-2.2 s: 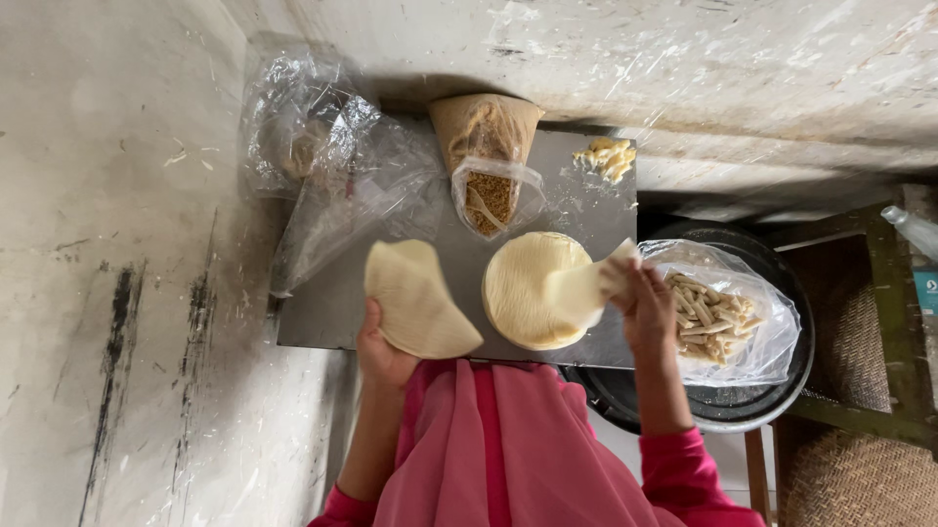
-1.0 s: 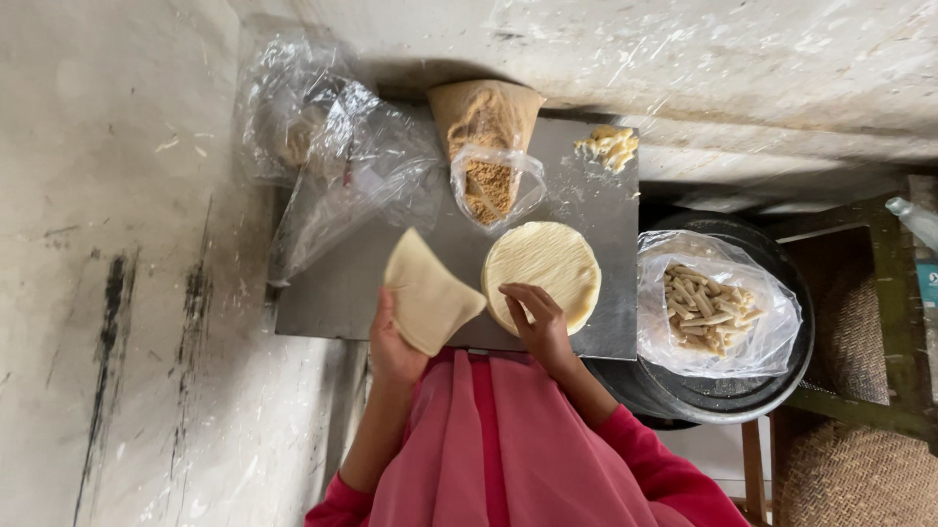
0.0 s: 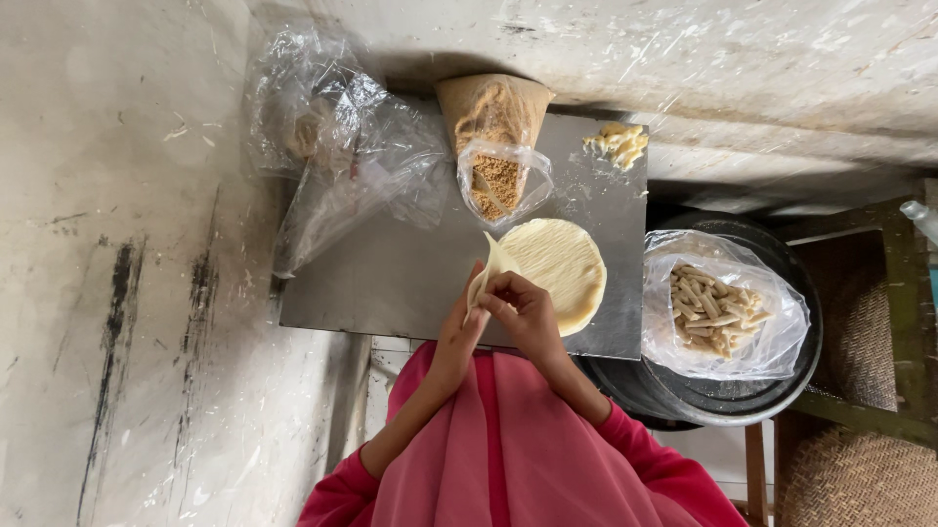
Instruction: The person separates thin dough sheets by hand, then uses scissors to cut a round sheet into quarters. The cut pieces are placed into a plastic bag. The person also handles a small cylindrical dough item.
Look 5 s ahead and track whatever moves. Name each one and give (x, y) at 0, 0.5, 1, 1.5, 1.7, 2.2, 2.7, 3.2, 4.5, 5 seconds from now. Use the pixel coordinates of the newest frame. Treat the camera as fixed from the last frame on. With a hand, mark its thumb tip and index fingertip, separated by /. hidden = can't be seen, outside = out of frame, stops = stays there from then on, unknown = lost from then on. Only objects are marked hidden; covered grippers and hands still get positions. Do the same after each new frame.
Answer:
thin round dough sheet: (488, 272) (478, 285) (478, 288) (478, 291) (470, 298) (475, 313) (467, 301) (483, 296) (478, 302) (486, 302)
left hand: (471, 311)/(475, 271) (460, 302)/(484, 283) (470, 302)/(477, 297) (469, 298)/(472, 309) (455, 290)/(455, 304) (458, 306)/(461, 309) (449, 282)/(457, 289) (472, 300)/(463, 290) (459, 284)/(463, 283) (487, 287)/(478, 275)
right hand: (486, 297)/(485, 297) (491, 292)/(486, 289) (494, 285)/(485, 296) (479, 309)/(481, 305) (488, 303)/(487, 304) (492, 287)/(487, 282) (495, 288)/(492, 284) (492, 294)/(491, 279) (503, 278)/(498, 273) (499, 288)/(497, 284)

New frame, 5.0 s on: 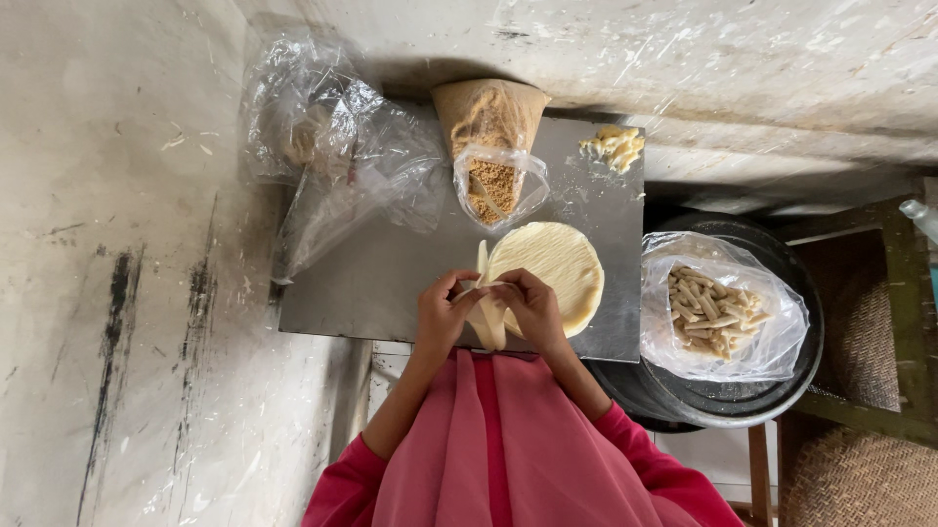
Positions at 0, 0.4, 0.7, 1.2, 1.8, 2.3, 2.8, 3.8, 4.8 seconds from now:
thin round dough sheet: (487, 303) (478, 298) (478, 301) (479, 301) (476, 303) (480, 305) (479, 262) (468, 286) (472, 291)
left hand: (487, 288)/(478, 276) (465, 281)/(463, 277) (468, 286)/(470, 284) (487, 295)/(474, 277) (479, 292)/(476, 286) (471, 287)/(466, 281) (461, 277)/(457, 270) (476, 283)/(475, 277) (462, 284)/(460, 282)

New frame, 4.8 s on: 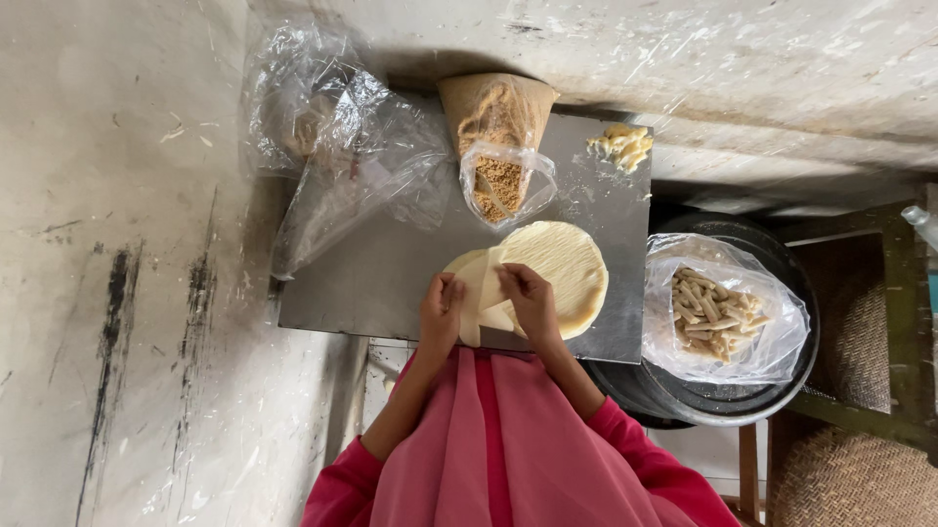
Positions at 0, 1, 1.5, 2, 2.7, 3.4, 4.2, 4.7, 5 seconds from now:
thin round dough sheet: (471, 288) (471, 284) (475, 281) (467, 286) (469, 294) (450, 288) (376, 267) (398, 278) (403, 277)
thin round dough sheet: (494, 285) (501, 287) (498, 286) (491, 293) (490, 293) (521, 293) (657, 214) (550, 276) (548, 281)
left hand: (461, 281)/(459, 279) (461, 279)/(460, 275) (462, 265)/(460, 266) (450, 280)/(453, 282) (463, 282)/(461, 274) (410, 264)/(424, 268) (349, 259)/(362, 261) (366, 263)/(379, 267) (372, 263)/(383, 270)
right hand: (500, 276)/(495, 271) (506, 274)/(501, 268) (511, 281)/(508, 273) (500, 280)/(496, 274) (496, 291)/(492, 286) (557, 267)/(548, 268) (614, 265)/(599, 248) (535, 322)/(523, 303) (519, 308)/(520, 297)

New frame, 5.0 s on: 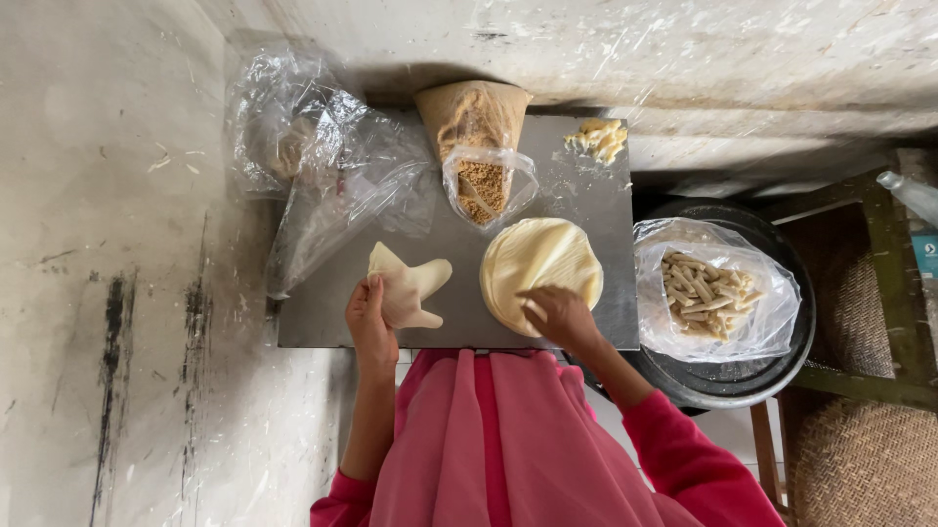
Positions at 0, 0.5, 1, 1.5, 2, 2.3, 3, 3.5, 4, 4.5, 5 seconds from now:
thin round dough sheet: (405, 288) (402, 300) (403, 301) (402, 304) (419, 301) (440, 297) (532, 288) (539, 278) stops
left hand: (372, 278)/(384, 283) (369, 292)/(385, 292) (370, 294)/(385, 296) (366, 297)/(381, 299) (387, 288)/(401, 289) (411, 285)/(423, 285) (497, 285)/(499, 278) (500, 259)/(495, 245) (495, 258)/(492, 247) (407, 248)/(383, 243) (353, 235)/(351, 245)
right hand: (521, 306)/(521, 295) (496, 262)/(505, 262) (497, 253)/(494, 250) (494, 248)/(490, 243) (561, 270)/(570, 240) (506, 312)/(513, 267) (568, 285)/(566, 273) (571, 246)/(577, 238) (569, 242)/(579, 228) (566, 270)/(568, 257) (497, 304)/(492, 296)

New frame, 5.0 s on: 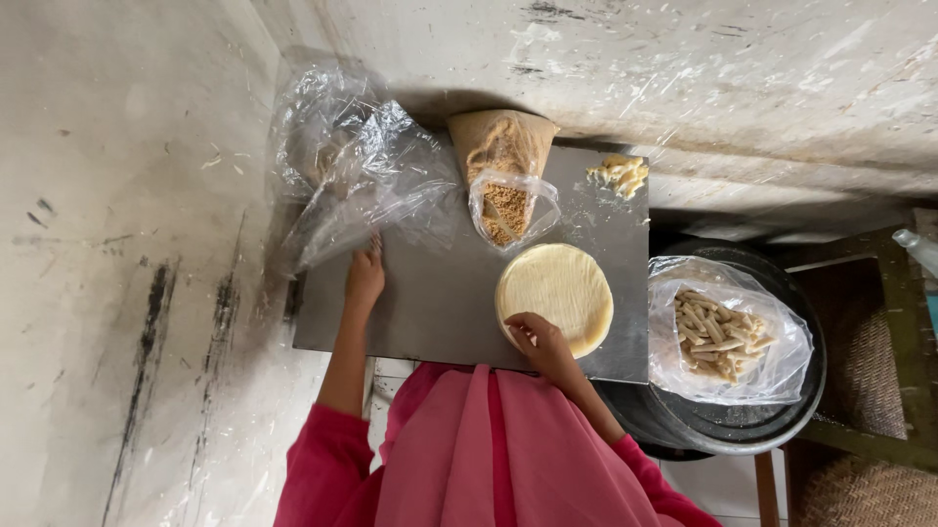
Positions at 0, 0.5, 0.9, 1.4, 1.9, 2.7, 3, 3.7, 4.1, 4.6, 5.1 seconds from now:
small kitchen knife: (375, 242) (492, 296) (556, 276) (547, 270) (544, 276) (550, 273) (549, 276) (553, 292) (557, 291) (554, 294) (564, 301)
left hand: (376, 248)/(373, 256) (473, 352)/(476, 331) (537, 298)/(525, 260) (543, 286)/(531, 254) (537, 265)/(572, 248) (544, 274)/(569, 232) (545, 272)/(568, 229) (545, 273)/(567, 228) (549, 273)/(573, 249) (551, 289)/(560, 254) (558, 291)/(558, 253)
right hand: (513, 330)/(508, 321) (493, 315)/(478, 313) (564, 291)/(559, 291) (553, 287)/(557, 286) (549, 294)/(554, 293) (553, 294)/(559, 296) (553, 297)/(560, 300) (558, 309)/(566, 311) (560, 310)/(566, 310) (559, 316)/(566, 313) (567, 320)/(575, 326)

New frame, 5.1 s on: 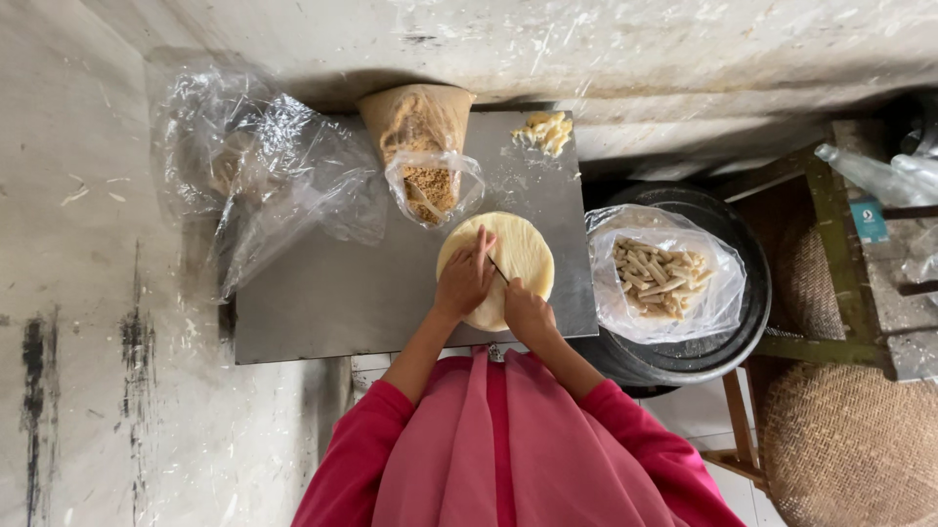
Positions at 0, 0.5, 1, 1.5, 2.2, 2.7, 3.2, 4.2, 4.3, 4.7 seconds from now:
small kitchen knife: (501, 274) (509, 285) (514, 297) (520, 307) (526, 312) (525, 318) (527, 321) (538, 339) (542, 341) (546, 277)
left hand: (489, 266)/(480, 227) (489, 269)/(480, 227) (498, 272)/(484, 230) (501, 276)/(485, 234) (515, 291)/(490, 236) (513, 293)/(482, 237) (513, 292)/(483, 237) (505, 285)/(490, 240) (487, 274)/(478, 245) (448, 292)/(426, 284)
right hand: (507, 293)/(517, 297) (515, 303)/(525, 307) (524, 318)/(531, 317) (528, 330)/(538, 331) (532, 337)/(542, 339) (532, 343)/(544, 346) (534, 346)/(547, 350) (548, 363)/(562, 368) (553, 364)/(566, 368) (547, 297)/(548, 309)

